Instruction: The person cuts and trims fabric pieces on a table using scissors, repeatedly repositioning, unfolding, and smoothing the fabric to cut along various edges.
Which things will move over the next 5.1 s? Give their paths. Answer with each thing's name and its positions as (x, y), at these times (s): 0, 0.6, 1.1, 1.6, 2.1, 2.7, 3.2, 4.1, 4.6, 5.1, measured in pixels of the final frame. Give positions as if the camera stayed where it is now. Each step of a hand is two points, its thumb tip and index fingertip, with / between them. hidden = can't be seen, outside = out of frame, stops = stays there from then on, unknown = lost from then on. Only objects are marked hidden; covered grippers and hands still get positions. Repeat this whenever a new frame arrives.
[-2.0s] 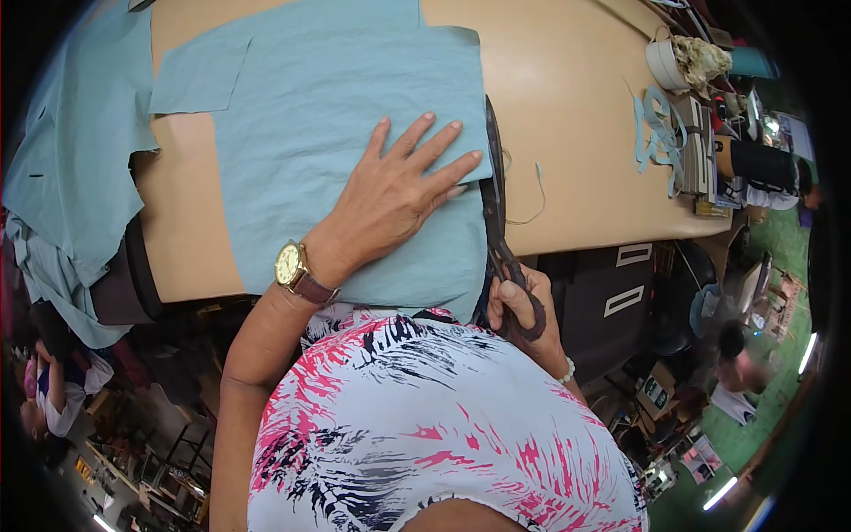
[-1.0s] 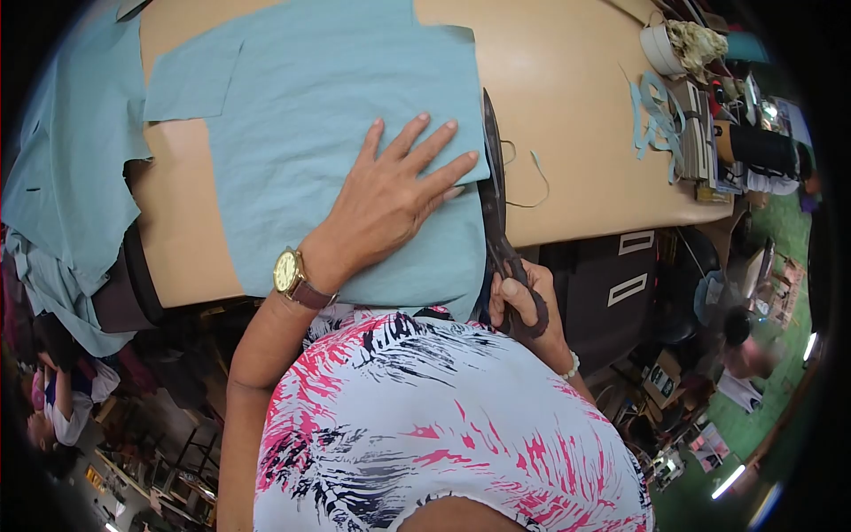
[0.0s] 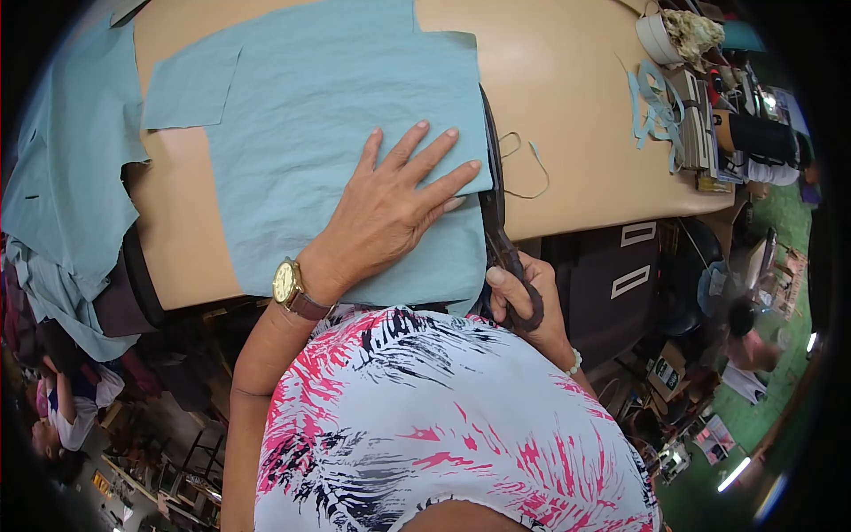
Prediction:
light blue fabric panel with notched corner: (346, 157) (346, 163) (347, 168) (351, 166) (354, 159) (367, 163) (374, 167) (362, 177) stops
right hand: (486, 270)/(486, 279) (499, 253)/(493, 267) (496, 254)/(488, 267) (488, 259)/(485, 272) (483, 258)/(483, 272) (482, 250)/(482, 264) (500, 258)/(494, 270) (489, 305)/(488, 291) (462, 293)/(482, 281) (457, 292)/(484, 284)

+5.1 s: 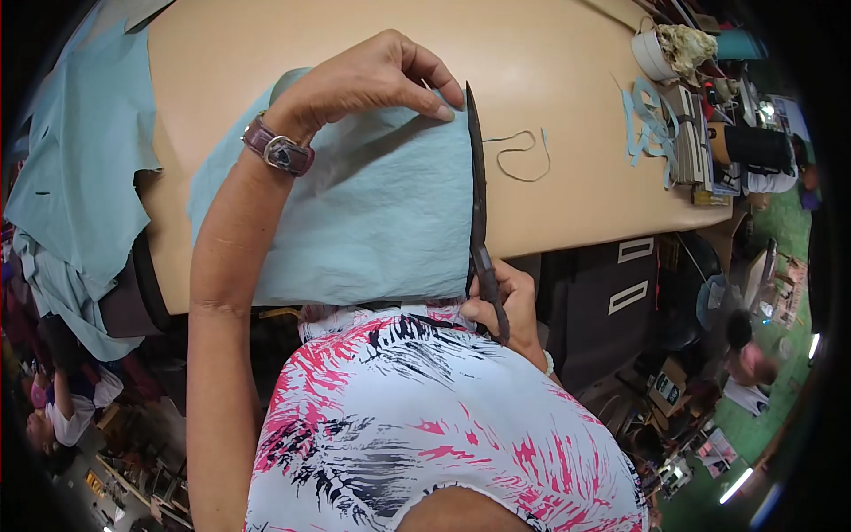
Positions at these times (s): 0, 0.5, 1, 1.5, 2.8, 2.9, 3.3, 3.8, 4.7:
large dark tailor's scissors: (479, 237) (477, 238) (475, 237) (492, 55) (450, 3) stops
light blue fabric panel with notched corner: (366, 199) (368, 202) (377, 200) (341, 192) (351, 180) (348, 184) (292, 181) (456, 137) (335, 129)
thin curled fabric trimming: (528, 160) (528, 160) (528, 160) (507, 139) hidden hidden hidden hidden hidden
left hand: (447, 116)/(453, 103) (448, 119)/(453, 107) (448, 119)/(455, 108) (384, 100)/(402, 69) (352, 190)/(333, 137) (366, 201)/(334, 136) (397, 250)/(387, 185) outside (222, 56)/(194, 32)
right hand: (451, 306)/(479, 299) (451, 302)/(476, 298) (451, 298)/(477, 302) (509, 120)/(543, 123) (692, 102)/(689, 92) (680, 98)/(679, 91) (431, 236)/(436, 198) (680, 174)/(594, 81) (451, 187)/(488, 169)

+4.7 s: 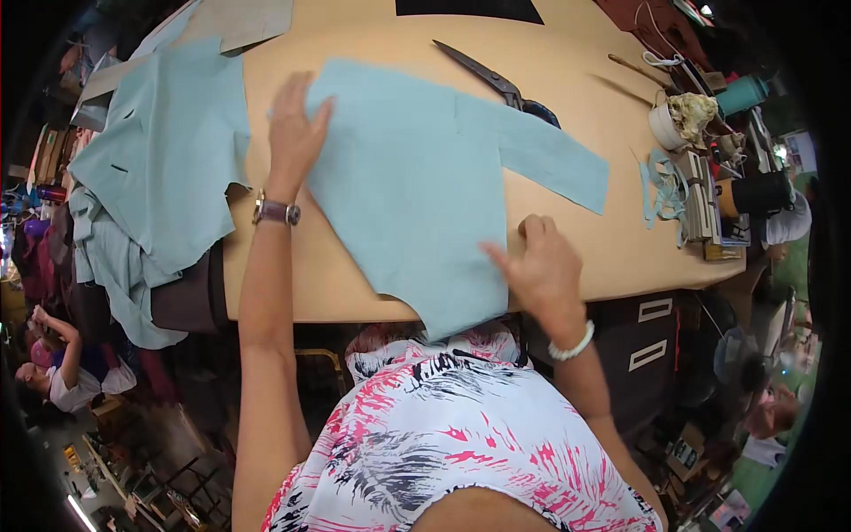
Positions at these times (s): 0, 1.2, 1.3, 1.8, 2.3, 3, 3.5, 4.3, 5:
light blue fabric panel with notched corner: (419, 186) (398, 168) (393, 171) (395, 167) (361, 177) (366, 196) (380, 180) (374, 79) (378, 80)
left hand: (328, 106)/(305, 77) (275, 173)/(263, 173) (271, 183)/(264, 176) (243, 183)/(247, 150) (240, 231)/(217, 214) (246, 254)/(225, 254) (257, 198)/(257, 165) (323, 81)/(299, 51) (365, 65)/(357, 42)
right hand: (502, 242)/(531, 230) (568, 134)/(579, 129) (572, 148)/(580, 136) (626, 145)/(626, 132) (566, 121)/(579, 96) (556, 130)/(583, 108) (571, 137)/(576, 126) (521, 42)/(547, 18) (551, 212)/(571, 178)

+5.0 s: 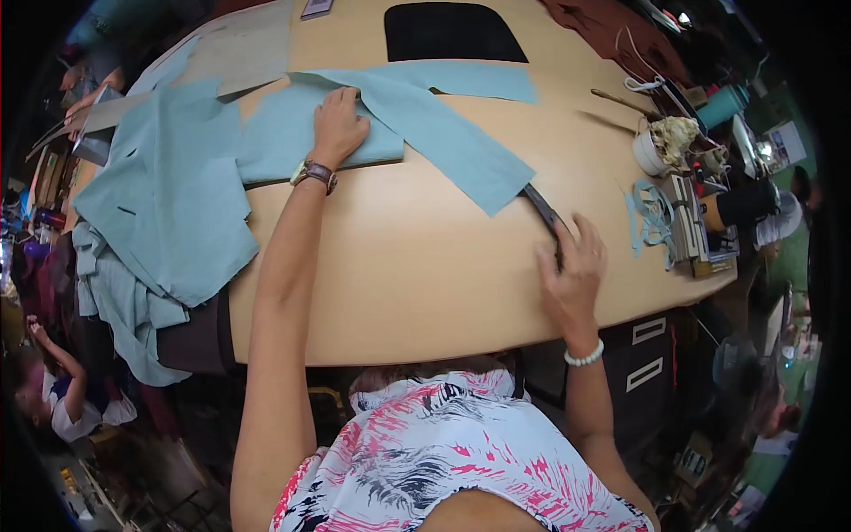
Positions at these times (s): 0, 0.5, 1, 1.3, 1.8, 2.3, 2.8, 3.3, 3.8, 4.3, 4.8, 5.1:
light blue fabric panel with notched corner: (372, 126) (371, 120) (326, 136) (315, 147) (369, 140) (366, 139) (357, 146) (343, 149) (343, 149) (343, 149) (331, 153) (330, 155)
light blue fabric panel with curved edge: (173, 186) (173, 186) (173, 186) (173, 186) (173, 186) (173, 186) (173, 186) (173, 186) (173, 186) (171, 196) (110, 202) (142, 260)
left hand: (360, 115)/(352, 90) (376, 126)/(344, 93) (390, 141)/(363, 109) (390, 157)/(362, 119) (385, 125)/(361, 100) (372, 122)/(350, 97) (335, 158)/(311, 134) (332, 184)/(320, 160) (170, 208)/(148, 206) (229, 187)/(216, 186) (37, 214)/(36, 206) (141, 337)/(126, 316)
right hand: (541, 254)/(558, 220) (495, 104)/(487, 84) (433, 102)/(438, 75) (415, 103)/(416, 67) (479, 90)/(478, 74) (489, 102)/(503, 81) (521, 217)/(546, 181) (500, 262)/(509, 238) (511, 254)/(515, 237) (506, 255)/(510, 238) (376, 167)/(390, 108) (363, 131)/(381, 105)

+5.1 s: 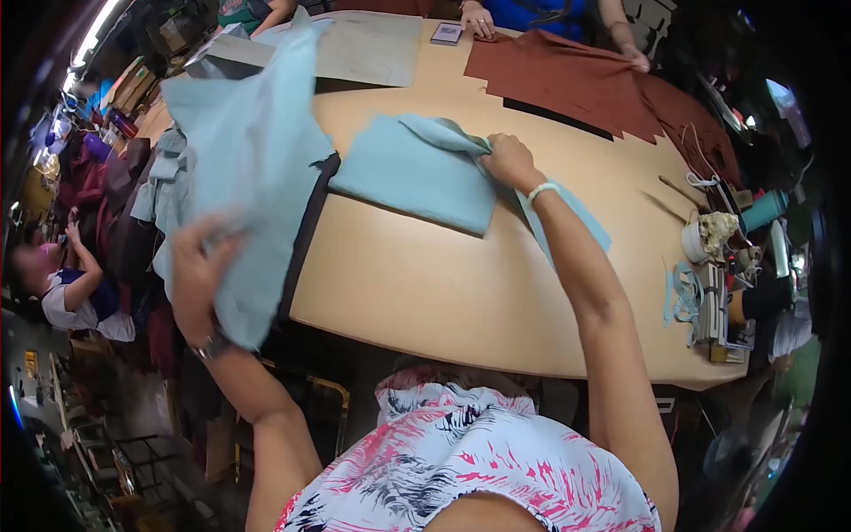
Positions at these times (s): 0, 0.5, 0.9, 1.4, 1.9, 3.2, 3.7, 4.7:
large dark tailor's scissors: (617, 265) (617, 265) (617, 265) (617, 265) (617, 265) (615, 327) (587, 405) (580, 376)
light blue fabric panel with notched corner: (428, 170) (390, 75) (365, 149) (357, 127) (349, 107) stops
light blue fabric panel with curved edge: (253, 180) (458, 277) (459, 273) (436, 179) (426, 11) (470, 246) (483, 254) (481, 268)
left hand: (236, 240)/(226, 215) (538, 375)/(539, 378) (528, 375)/(534, 373) (513, 17)/(524, 37) outside (576, 308)/(589, 291) (584, 319)/(590, 311) (576, 336)/(584, 328)
right hand: (476, 157)/(494, 141) outside (384, 128)/(400, 125) (613, 253)/(591, 209) (745, 65)/(741, 60) (608, 371)/(616, 362) (579, 437)/(585, 441) (561, 420)/(572, 422)

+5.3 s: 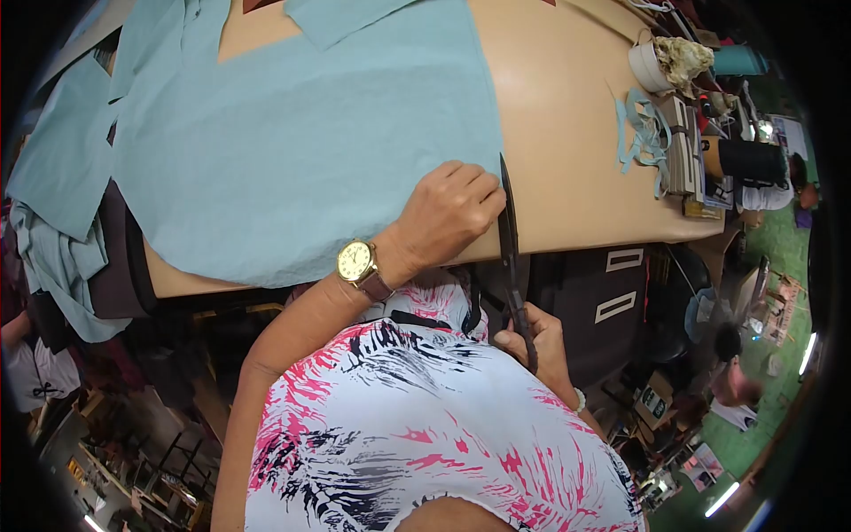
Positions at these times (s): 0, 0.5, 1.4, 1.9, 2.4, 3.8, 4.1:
light blue fabric panel with curved edge: (319, 146) (320, 157) (325, 169) (326, 175) (326, 176) (329, 186) hidden
left hand: (483, 208)/(493, 196) (484, 230)/(494, 215) (484, 253)/(495, 236) (482, 256)/(494, 240) (482, 266)/(495, 253) (475, 294)/(489, 280) unknown
right hand: (491, 334)/(511, 335) (494, 336)/(509, 333) (480, 327)/(498, 329) (481, 332)/(501, 339) (485, 323)/(499, 326) (493, 296)/(493, 303) (495, 295)/(493, 304)

